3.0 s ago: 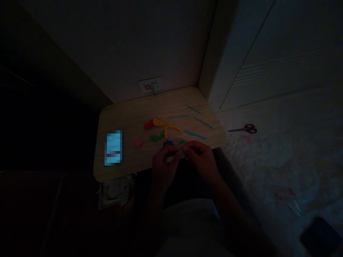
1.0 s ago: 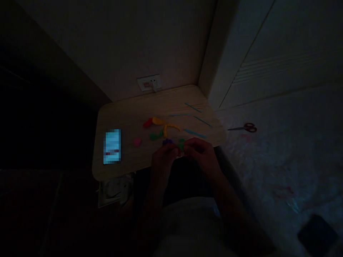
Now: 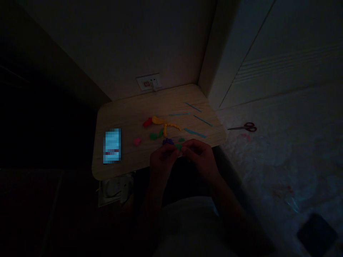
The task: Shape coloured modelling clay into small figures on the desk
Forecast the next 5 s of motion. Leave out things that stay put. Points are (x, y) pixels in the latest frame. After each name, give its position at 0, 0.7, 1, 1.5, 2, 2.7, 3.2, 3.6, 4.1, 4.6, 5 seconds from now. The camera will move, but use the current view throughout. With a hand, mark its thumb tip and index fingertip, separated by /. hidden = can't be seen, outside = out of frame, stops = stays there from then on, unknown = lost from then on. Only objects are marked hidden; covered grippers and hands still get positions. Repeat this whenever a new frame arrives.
left hand: (179, 150)/(178, 151) (178, 148)/(175, 152) (181, 150)/(176, 150) (176, 147)/(174, 148) (178, 148)/(176, 150) (177, 149)/(174, 149) (174, 148)/(173, 143) (176, 149)/(176, 148) stops

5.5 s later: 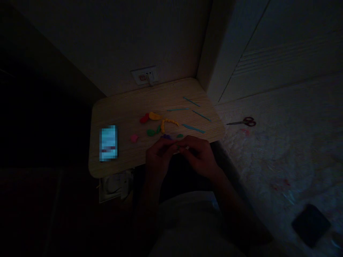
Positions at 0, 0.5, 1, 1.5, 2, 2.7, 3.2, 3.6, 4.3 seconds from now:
small green clay piece: (178, 143) (179, 141) (178, 144) (178, 144) (179, 144) (180, 145) (183, 141) (190, 138) hidden
left hand: (178, 145)/(176, 143) (172, 142)/(174, 144) (177, 147)/(177, 148) (178, 146)/(177, 148) (181, 147)/(179, 147) (180, 147)/(176, 145) (178, 145)/(175, 144) (190, 154)/(195, 145) (191, 153)/(192, 139)
right hand: (181, 149)/(173, 148) (178, 144)/(178, 142) (178, 145)/(179, 145) (178, 143)/(181, 145) (179, 142)/(181, 145) (180, 141)/(182, 144) (186, 140)/(185, 138) (195, 134)/(191, 133) (201, 145)/(190, 136)

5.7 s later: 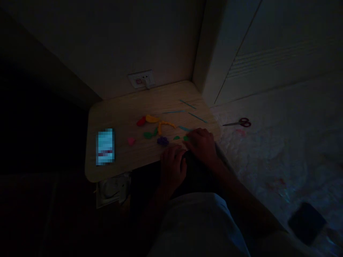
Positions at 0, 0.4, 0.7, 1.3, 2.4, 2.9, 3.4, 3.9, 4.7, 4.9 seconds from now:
left hand: (183, 158)/(186, 151) (184, 156)/(187, 150) (185, 148)/(188, 142) (186, 150)/(188, 142) (185, 151)/(187, 140) (188, 153)/(188, 142) (189, 153)/(189, 139) (190, 155)/(189, 138) (190, 156)/(190, 141) (190, 156)/(189, 141)
right hand: (186, 140)/(187, 136) (190, 140)/(185, 138) (190, 139)/(188, 136) (191, 139)/(188, 137) (193, 143)/(188, 139) (193, 142)/(191, 138) (194, 142)/(190, 140) (195, 141)/(191, 140) (196, 142)/(190, 139) (197, 143)/(190, 139)

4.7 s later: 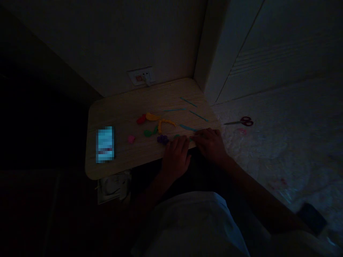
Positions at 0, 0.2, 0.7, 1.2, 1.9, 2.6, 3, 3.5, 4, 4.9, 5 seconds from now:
light blue plastic clay knife: (190, 128) (190, 128) (190, 128) (190, 128) (190, 128) (188, 130) (191, 127) (199, 132) stops
right hand: (196, 141)/(190, 138) (197, 141)/(190, 138) (200, 144)/(190, 139) (200, 142)/(192, 137) (197, 132)/(196, 126) (192, 127)/(192, 126) (196, 125)/(194, 126) (206, 136)/(197, 134) (204, 134)/(195, 134) (201, 134)/(193, 133) (201, 134)/(194, 133)

